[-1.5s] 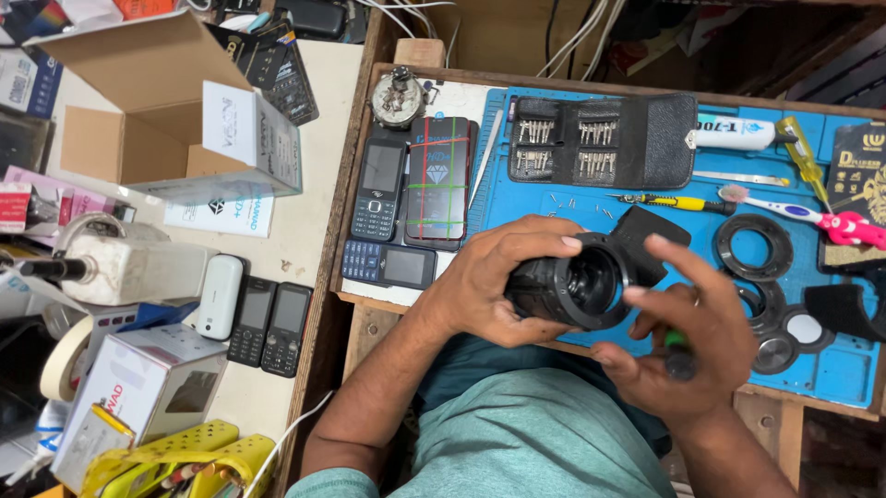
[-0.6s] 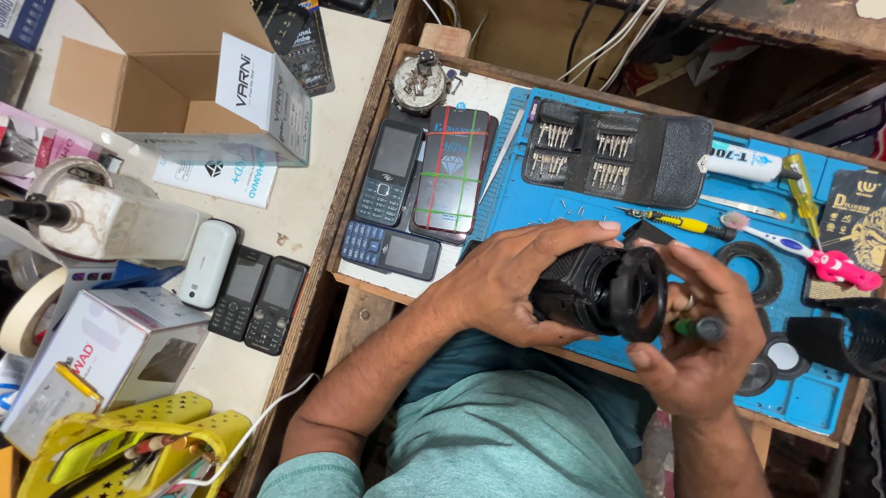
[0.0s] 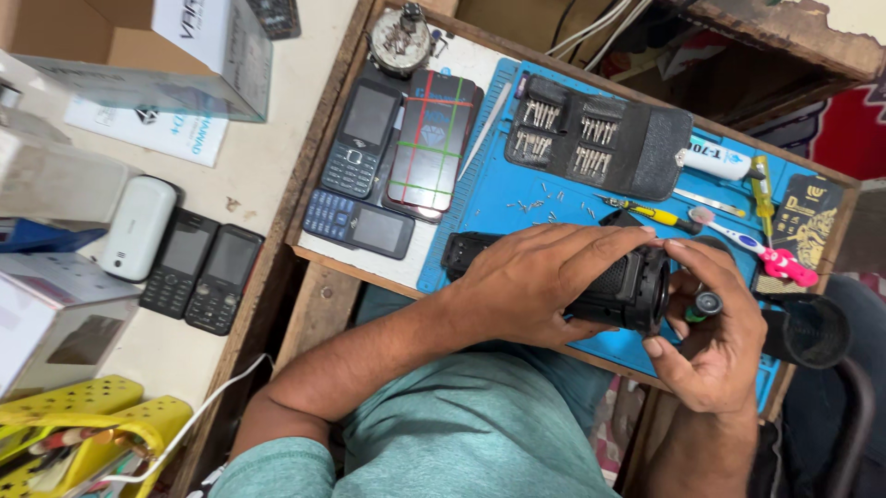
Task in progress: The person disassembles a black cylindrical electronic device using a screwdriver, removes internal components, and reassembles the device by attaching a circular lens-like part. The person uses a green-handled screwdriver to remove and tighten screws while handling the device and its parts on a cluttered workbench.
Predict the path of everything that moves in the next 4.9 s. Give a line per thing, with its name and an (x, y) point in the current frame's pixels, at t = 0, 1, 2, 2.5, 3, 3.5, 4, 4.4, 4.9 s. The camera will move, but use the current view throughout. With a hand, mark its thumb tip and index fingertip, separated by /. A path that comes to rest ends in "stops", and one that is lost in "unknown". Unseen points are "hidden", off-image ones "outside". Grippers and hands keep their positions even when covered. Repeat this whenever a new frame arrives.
black cylindrical device body: (554, 274) (554, 273) (557, 273) (566, 274) (585, 279) (591, 277) (603, 259) (590, 271) (581, 300)
glossy black lens ring: (656, 288) (665, 290) (671, 292) (674, 297) (697, 301) (725, 304) (722, 304) (725, 302) hidden
green-handled screwdriver: (699, 308) (702, 300) (705, 299) (715, 305) (725, 305) (762, 327) (762, 329) (772, 335) (688, 333)
left hand: (609, 338)/(650, 232) (617, 332)/(649, 238) (641, 330)/(645, 250) (642, 333)/(646, 256) (623, 338)/(644, 250) (628, 339)/(656, 257) (633, 302)/(650, 226) (627, 321)/(654, 252) (618, 355)/(645, 297)
right hand: (654, 338)/(682, 252) (654, 341)/(687, 246) (662, 336)/(690, 248) (660, 348)/(691, 251) (678, 341)/(704, 254) (693, 331)/(749, 270) (683, 328)/(741, 271) (709, 336)/(752, 271) (630, 350)/(683, 288)

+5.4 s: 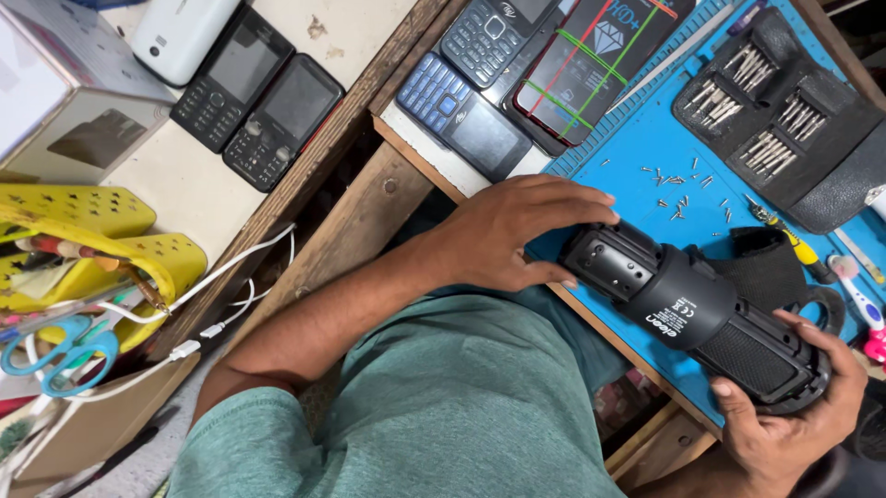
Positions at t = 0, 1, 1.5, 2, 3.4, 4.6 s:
black cylindrical device body: (689, 307) (785, 335) (752, 334) (719, 327) (685, 307) (708, 314)
flat black plastic ring: hidden (784, 325) (885, 417) (869, 418) outside (834, 345)
green-handled screwdriver: hidden hidden hidden (835, 422) outside hidden
curved black rubber cover: (763, 267) (763, 267) (763, 267) (763, 267) outside outside
small black ribbed panel: hidden hidden hidden hidden (729, 366) (747, 366)
left hand: (573, 295)/(621, 217) (803, 424)/(855, 284) (654, 347)/(711, 249) (633, 325)/(681, 248) (619, 307)/(670, 242) (655, 347)/(752, 294)
right hand: (708, 375)/(802, 343) (830, 394)/(835, 329) (814, 420)/(865, 358) (769, 420)/(835, 356) outside (753, 348)/(865, 326)

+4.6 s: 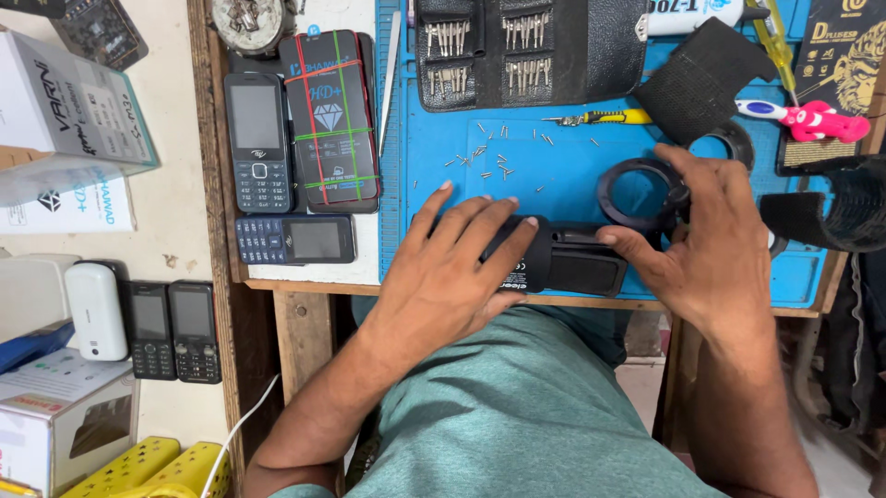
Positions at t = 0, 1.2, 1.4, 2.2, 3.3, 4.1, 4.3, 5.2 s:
black cylindrical device body: (523, 256) (508, 240) (509, 239) stops
flat black plastic ring: (641, 194) (620, 181) stops
green-handled screwdriver: hidden (766, 296) (742, 293) (714, 321) (694, 344) (677, 340) (716, 339) (713, 264)
small black ribbed panel: (581, 271) (581, 252) (583, 253) (581, 241) (583, 257) (583, 242) (583, 252) (592, 256)
left hand: (517, 305)/(530, 222) (564, 286)/(570, 220) (565, 290)/(570, 224) (569, 276)/(572, 213) (556, 293)/(572, 231) (566, 278)/(571, 215) (571, 284)/(574, 218) (563, 288)/(566, 224)
right hand: (601, 237)/(663, 151) (770, 318)/(743, 279) (733, 297)/(721, 269) (716, 348)/(725, 316) (642, 335)/(675, 318) (643, 341)/(687, 326) (699, 352)/(724, 323) (662, 266)/(698, 244)

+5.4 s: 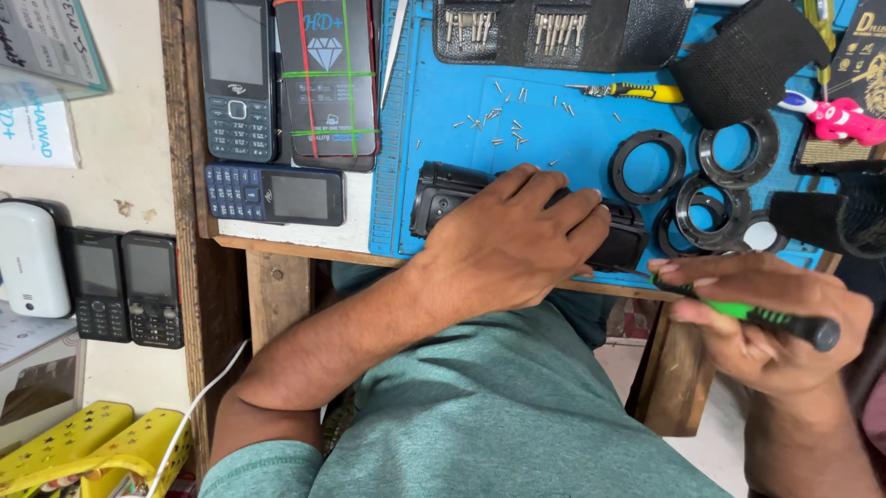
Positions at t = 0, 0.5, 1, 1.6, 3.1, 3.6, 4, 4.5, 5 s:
black cylindrical device body: (527, 219) (526, 216) (525, 226) (504, 247) (491, 248) (517, 231) (526, 228) stops
green-handled screwdriver: (720, 304) (675, 357) (727, 349) (633, 220) (603, 190) stops
metal tweezers: (395, 46) (395, 46) (395, 46) (395, 46) (378, 54) (822, 89) (803, 313) (790, 271) (777, 293)
small black ribbed panel: (615, 249) (612, 241) (605, 245) (584, 294) (561, 282) (589, 256) (599, 245) stops
left hand: (584, 277)/(590, 211) (584, 277)/(585, 219) (584, 284)/(595, 210) (537, 280)/(565, 256) (518, 300)/(553, 255) (543, 294)/(582, 221) (559, 293)/(590, 211) (553, 290)/(590, 212) (551, 282)/(584, 209)
right hand: (676, 303)/(710, 277) (630, 340)/(681, 344) (703, 353)/(726, 327) (617, 234)/(637, 194) (392, 102)/(351, 99) (766, 104)/(782, 85) (808, 267)/(828, 238) (725, 248)/(755, 236) (676, 270)/(747, 269)

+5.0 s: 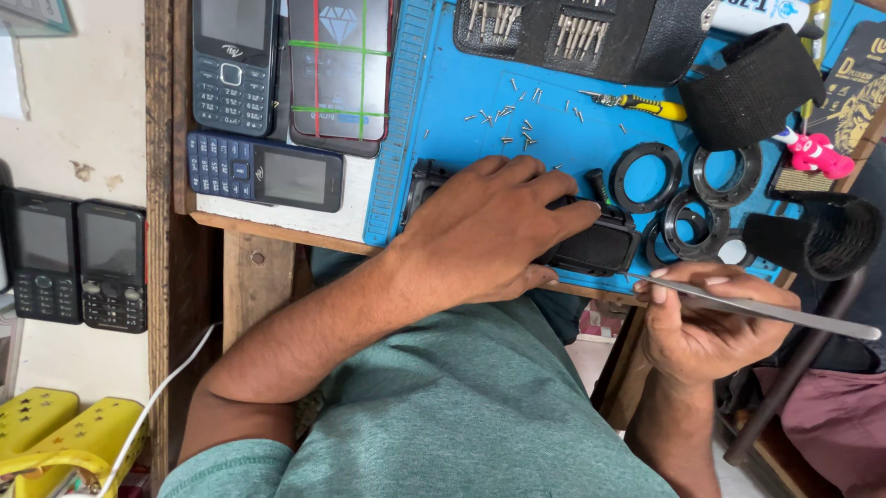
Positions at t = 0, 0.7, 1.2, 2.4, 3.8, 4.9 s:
black cylindrical device body: (522, 221) (520, 219) (519, 220) (513, 212) (506, 222) (516, 258)
metal tweezers: (755, 307) (741, 309) (702, 340) (637, 346) (648, 340) (645, 231)
small black ribbed panel: (598, 248) (597, 246) (596, 249) (599, 245) (592, 208) (516, 122)
left hand: (546, 284)/(587, 213) (542, 282)/(586, 213) (542, 285)/(578, 222) (602, 271)/(592, 214) (584, 244)/(627, 223) (516, 181)/(553, 113)
right hand: (664, 279)/(731, 282) (657, 279)/(700, 278) (616, 289)/(647, 286) (606, 281)/(619, 300) (615, 271)/(631, 293) (634, 244)/(657, 252)

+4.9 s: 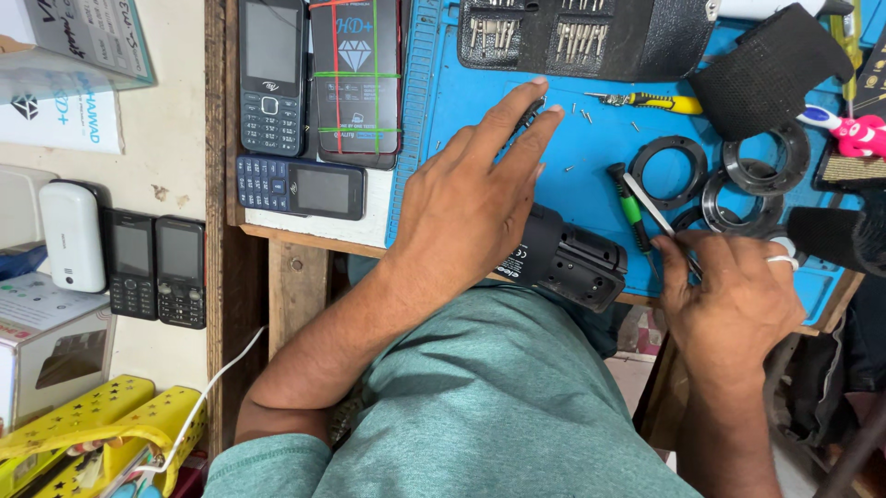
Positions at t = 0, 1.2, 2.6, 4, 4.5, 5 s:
black cylindrical device body: (526, 246) (497, 247) (523, 229) stops
green-handled screwdriver: (633, 214) (717, 281) (644, 252) stops
metal tweezers: (660, 221) (637, 199) stops
small black ribbed panel: (523, 123) hidden (412, 29) stops
left hand: (527, 177)/(552, 110) (469, 106)/(476, 28) (549, 280)/(550, 194) (598, 283)/(598, 222) stops
right hand: (659, 240)/(683, 245) (712, 297)/(705, 276) (636, 257)/(755, 273) (669, 247)/(746, 243) (651, 258)/(751, 241) (654, 262)/(749, 253)

